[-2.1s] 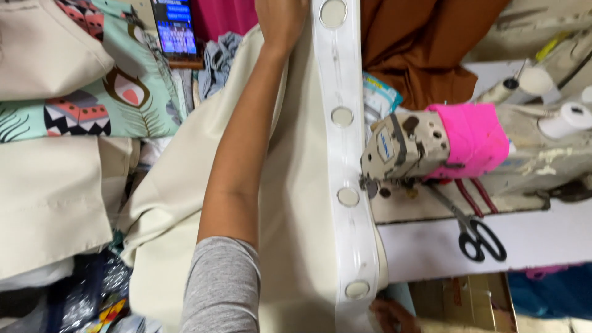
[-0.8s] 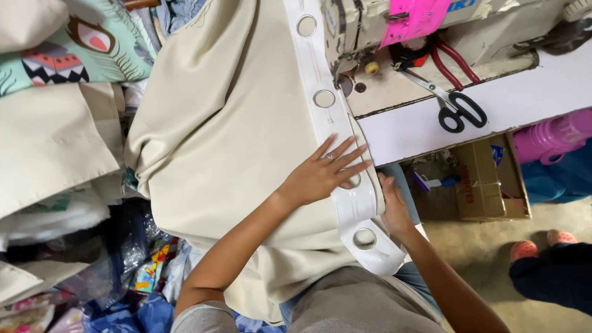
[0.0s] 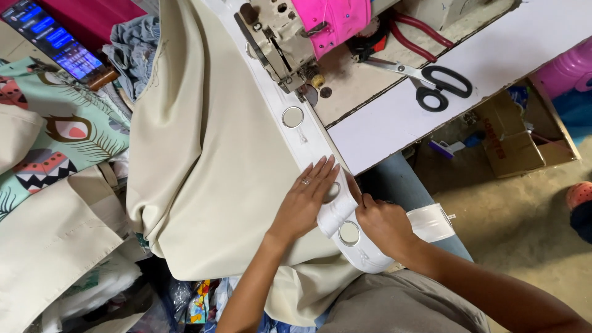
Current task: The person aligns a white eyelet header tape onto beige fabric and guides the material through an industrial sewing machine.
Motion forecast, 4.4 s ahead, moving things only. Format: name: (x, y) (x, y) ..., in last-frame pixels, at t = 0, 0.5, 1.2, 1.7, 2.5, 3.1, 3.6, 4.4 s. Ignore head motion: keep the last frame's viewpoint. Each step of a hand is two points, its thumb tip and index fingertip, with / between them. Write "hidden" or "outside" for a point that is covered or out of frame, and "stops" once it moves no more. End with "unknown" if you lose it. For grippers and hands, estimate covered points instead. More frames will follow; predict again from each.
beige curtain fabric: (222, 166) (221, 161) (216, 160) (217, 172) (217, 182) (218, 173) (218, 174) (214, 181)
white eyelet header tape: (313, 153) (312, 156) (310, 149) (316, 139) (309, 134) (308, 140) (317, 148) (317, 151)
left hand: (335, 199)/(340, 167) (325, 169)/(325, 145) (321, 163)/(328, 148) (309, 163)/(327, 142) (300, 163)/(318, 137) (311, 151)/(319, 129) (317, 150)/(324, 130) (315, 145)/(314, 124)
right hand: (369, 206)/(362, 204) (375, 203)/(353, 178) (371, 203)/(368, 205) (382, 199)/(361, 184) (386, 197)/(383, 207) (371, 186)/(370, 193) (369, 178)/(368, 188) (363, 165)/(361, 167)

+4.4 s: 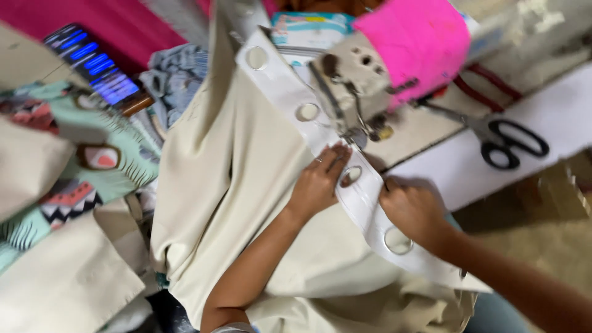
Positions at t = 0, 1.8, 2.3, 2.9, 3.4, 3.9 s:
beige curtain fabric: (245, 194) (225, 205) (206, 193) (246, 216) (245, 212) (245, 197)
white eyelet header tape: (350, 176) hidden (314, 140) (361, 191) (346, 200) (347, 192)
left hand: (352, 171)/(353, 151) outside outside (218, 224)/(198, 207) (245, 231)/(237, 215) (199, 221)/(181, 215)

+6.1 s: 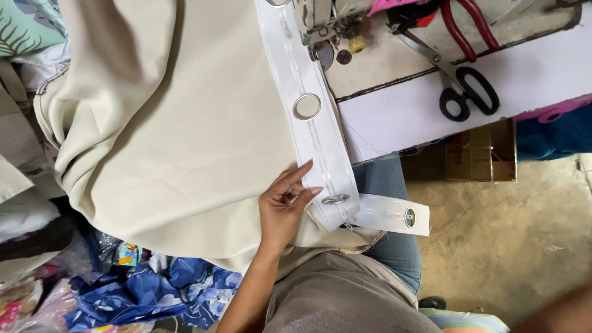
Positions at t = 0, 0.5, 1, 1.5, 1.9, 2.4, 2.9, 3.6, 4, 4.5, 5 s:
white eyelet header tape: (319, 143) (309, 155) (309, 152) (308, 145) (309, 145) (310, 146) (314, 147) stops
left hand: (320, 190)/(309, 163) (306, 184)/(305, 175) (310, 174)/(301, 167) (308, 166)/(298, 159) (307, 173)/(295, 154) (309, 179)/(301, 165) (309, 169)/(307, 164) (314, 164)/(308, 170) (324, 160)/(286, 138) (323, 159)/(295, 149) (323, 162)/(296, 153)
right hand: (545, 183)/(555, 172) (324, 185)/(318, 171) (321, 169)/(318, 158) (326, 155)/(329, 146) (331, 164)/(329, 152) (329, 175)/(328, 155) (335, 162)/(333, 159) (332, 158)/(340, 157) (332, 157)/(343, 158) (331, 153)/(337, 130) (334, 158)/(340, 136)

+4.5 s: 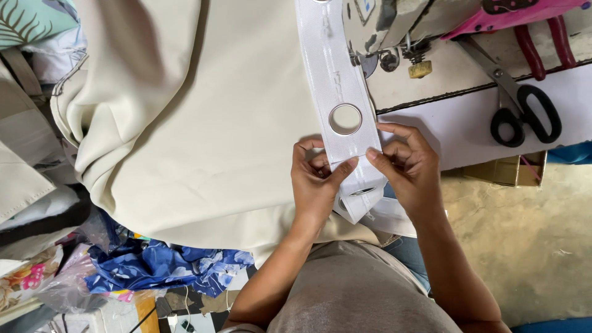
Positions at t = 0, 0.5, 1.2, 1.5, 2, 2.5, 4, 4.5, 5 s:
white eyelet header tape: (352, 145) (349, 145) (348, 139) (347, 138) (352, 140) (357, 140) (359, 141) (361, 143) (367, 142)
left hand: (360, 157)/(327, 142) (359, 161)/(327, 147) (348, 156)/(323, 144) (349, 153)/(324, 145) (360, 154)/(332, 142) (362, 154)/(336, 146) (364, 154)/(336, 141) (365, 160)/(327, 134) (357, 159)/(341, 141)
right hand: (370, 152)/(379, 125) (372, 157)/(380, 131) outside (510, 103)/(504, 123) (374, 154)/(380, 155) (383, 151)/(388, 156) (379, 154)/(377, 154) (378, 155)/(378, 156) (392, 154)/(387, 157)

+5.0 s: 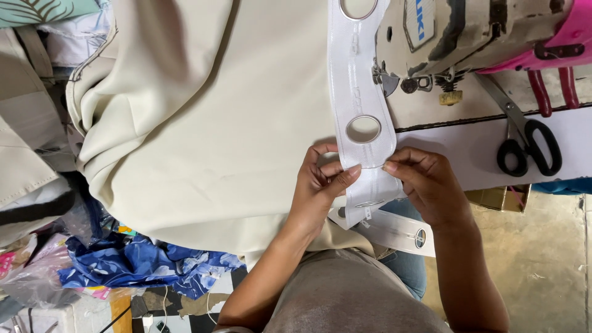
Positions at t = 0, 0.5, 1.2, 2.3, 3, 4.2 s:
beige curtain fabric: (222, 130) (222, 130) (222, 130) (222, 130) (222, 130) (224, 166)
white eyelet header tape: (367, 153) (366, 158) (365, 163) (364, 161) (357, 163) (359, 172)
left hand: (357, 169)/(341, 149) (353, 174)/(340, 152) (349, 181)/(333, 161) (363, 184)/(340, 155) (348, 205)/(320, 186) (353, 317)/(365, 293)
right hand: (389, 166)/(384, 169) (387, 169)/(383, 172) (391, 177)/(387, 179) (383, 178)/(402, 174) (368, 167)/(383, 167) (365, 183)/(373, 184)

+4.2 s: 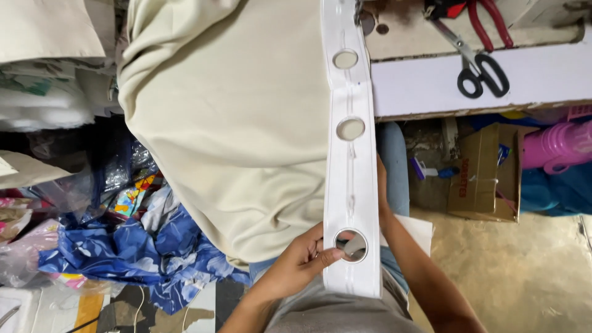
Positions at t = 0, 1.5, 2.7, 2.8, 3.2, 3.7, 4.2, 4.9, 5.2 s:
beige curtain fabric: (240, 116) (278, 67) (277, 64) (273, 62) (259, 61) (251, 55) (254, 40) stops
white eyelet header tape: (352, 143) (358, 119) (359, 111) (357, 107) (352, 102) (348, 101) (349, 105) stops
left hand: (342, 251)/(354, 234) (367, 102)/(377, 83) (367, 130)/(375, 112) (368, 135)/(375, 109) (362, 140)/(371, 103) (357, 138)/(366, 101) (337, 139)/(367, 104) (335, 142)/(368, 106) (333, 143)/(369, 108)
right hand: (359, 173)/(366, 173) (374, 175)/(367, 172) (381, 183)/(368, 170) (377, 180)/(368, 171) (377, 193)/(367, 182) (395, 208)/(373, 170) (411, 137)/(403, 132) outside (399, 82)/(403, 86)

